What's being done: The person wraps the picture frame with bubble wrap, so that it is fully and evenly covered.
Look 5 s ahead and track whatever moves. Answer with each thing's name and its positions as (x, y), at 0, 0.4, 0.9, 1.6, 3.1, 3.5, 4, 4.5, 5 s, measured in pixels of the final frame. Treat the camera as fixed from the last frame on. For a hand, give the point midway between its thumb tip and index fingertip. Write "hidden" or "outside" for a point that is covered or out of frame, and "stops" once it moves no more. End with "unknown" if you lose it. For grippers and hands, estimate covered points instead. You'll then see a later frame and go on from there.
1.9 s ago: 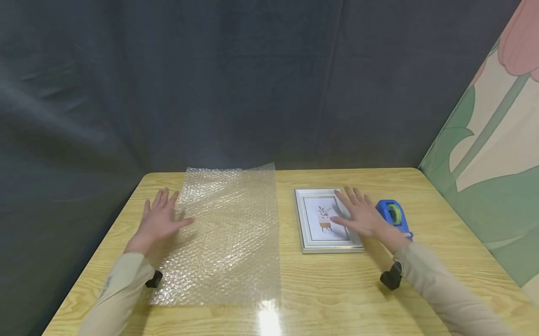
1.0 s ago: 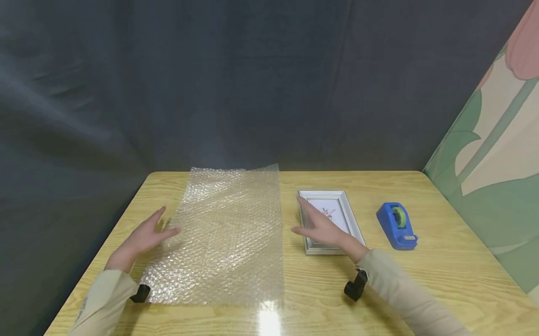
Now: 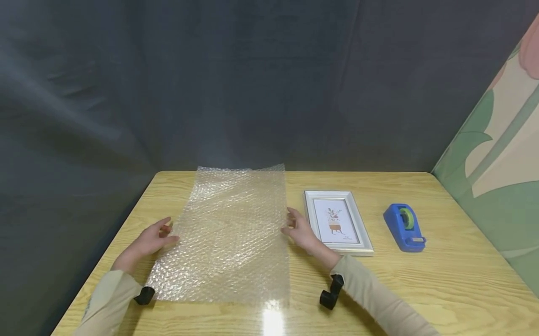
clear bubble wrap sheet: (232, 229) (233, 229) (235, 232) (234, 238) (235, 233) (241, 237) (240, 241) stops
left hand: (180, 228) (180, 231) (186, 223) (189, 217) (166, 227) (165, 227) (187, 211) (296, 208) (334, 240)
right hand: (292, 218) (293, 219) (297, 225) (297, 247) (308, 243) (309, 244) (321, 233) (360, 217) (372, 222)

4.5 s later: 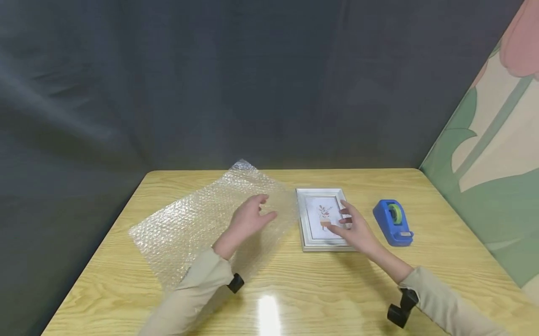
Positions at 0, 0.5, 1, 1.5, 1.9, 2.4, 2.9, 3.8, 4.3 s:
white picture frame: (328, 218) (328, 218) (328, 219) (337, 228) (341, 235) (341, 236) (345, 236) (335, 216) (297, 206)
left hand: (278, 203) (315, 236) (315, 241) (321, 255) (325, 257) (324, 239) (326, 238) (315, 218) (276, 207)
right hand: (341, 213) (355, 218) (359, 226) (368, 236) (373, 244) (370, 232) (374, 233) (366, 215) (329, 204)

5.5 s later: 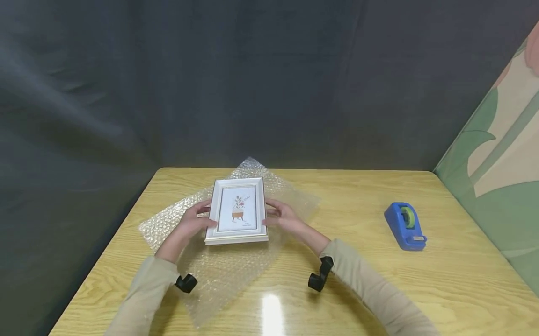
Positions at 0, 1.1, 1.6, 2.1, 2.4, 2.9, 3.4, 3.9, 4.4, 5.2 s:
clear bubble wrap sheet: (231, 231) (231, 231) (231, 231) (231, 231) (231, 231) (231, 231) (231, 231) (230, 228) (230, 226) (234, 220)
left hand: (219, 212) (217, 231) (217, 236) (220, 235) (220, 235) (219, 223) (222, 221) (222, 222) (219, 217) (212, 204)
right hand: (269, 210) (264, 227) (265, 233) (267, 232) (268, 232) (253, 258) (237, 288) (232, 280) (235, 259) (248, 220)

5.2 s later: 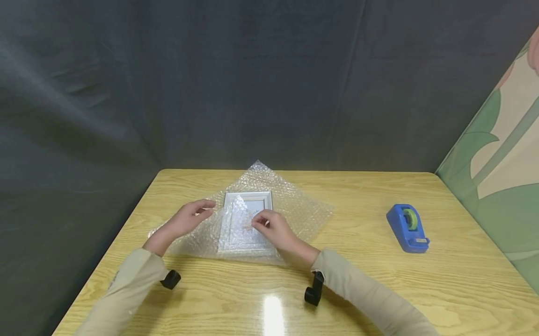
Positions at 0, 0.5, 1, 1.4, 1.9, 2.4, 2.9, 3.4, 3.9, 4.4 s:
clear bubble wrap sheet: (244, 225) (245, 225) (244, 225) (244, 225) (245, 224) (245, 225) (250, 232) stops
left hand: (220, 208) (224, 213) (227, 218) (230, 220) (229, 221) (230, 222) (237, 230) stops
right hand: (258, 225) (256, 223) (255, 224) (254, 226) (263, 224) (270, 229) (279, 237) (278, 222) (291, 184) (288, 182)

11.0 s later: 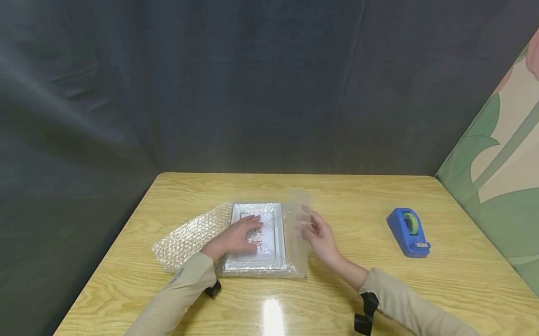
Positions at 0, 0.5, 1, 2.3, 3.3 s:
left hand: (265, 237) (265, 236) (265, 236) (264, 234) (259, 227)
right hand: (308, 217) (282, 220) (273, 226) (269, 231) (267, 233)

